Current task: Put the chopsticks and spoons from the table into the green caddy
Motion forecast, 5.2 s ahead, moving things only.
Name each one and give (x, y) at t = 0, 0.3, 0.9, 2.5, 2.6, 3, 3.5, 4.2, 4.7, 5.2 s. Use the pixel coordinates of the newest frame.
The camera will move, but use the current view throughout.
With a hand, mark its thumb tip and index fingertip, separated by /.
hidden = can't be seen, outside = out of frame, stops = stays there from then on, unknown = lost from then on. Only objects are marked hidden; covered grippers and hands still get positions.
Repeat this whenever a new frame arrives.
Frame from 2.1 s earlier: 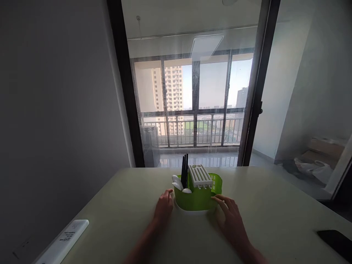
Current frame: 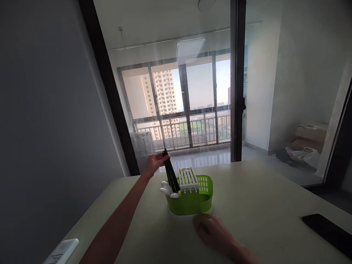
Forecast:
bunch of black chopsticks: (171, 174) (158, 160) (113, 233) (111, 245) stops
bunch of white spoons: (168, 191) (168, 191) (168, 191) (168, 191) (168, 191) (168, 191) (168, 191) (169, 193) (174, 194) (174, 194)
left hand: (170, 156)/(169, 155) (149, 144)/(148, 145) (132, 197)/(131, 199) (127, 222)/(120, 216) (130, 214)/(123, 210) (165, 181)/(167, 178) (178, 195)/(174, 184) (181, 192)/(176, 196) (182, 199)/(184, 197) (182, 199)/(179, 198)

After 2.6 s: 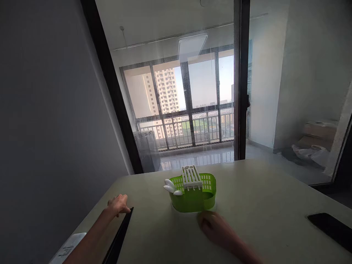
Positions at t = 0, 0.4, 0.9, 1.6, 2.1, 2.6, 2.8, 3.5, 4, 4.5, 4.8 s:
bunch of white spoons: (172, 188) (172, 188) (172, 188) (173, 190) (178, 192) (177, 191) (175, 186) (170, 180) (163, 170) (145, 200) (133, 219)
left hand: (135, 210)/(128, 206) (168, 178)/(171, 175) (181, 192)/(177, 181) (184, 190)/(180, 193) (186, 196)/(187, 194) (185, 196)/(182, 195) (182, 189)/(179, 192) (168, 163)/(166, 173) (157, 150)/(157, 162) unknown

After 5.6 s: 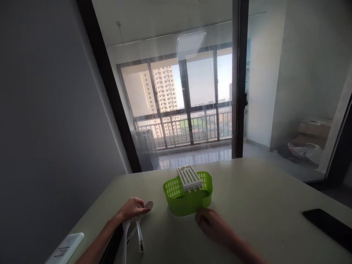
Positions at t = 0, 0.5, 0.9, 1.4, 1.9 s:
green plastic utensil caddy: (189, 194) (189, 194) (189, 194) (188, 192) (165, 183)
left hand: (151, 208)/(143, 213) (152, 202)/(147, 208) (153, 193)/(149, 201) (204, 190)/(199, 170) (169, 175)/(170, 168)

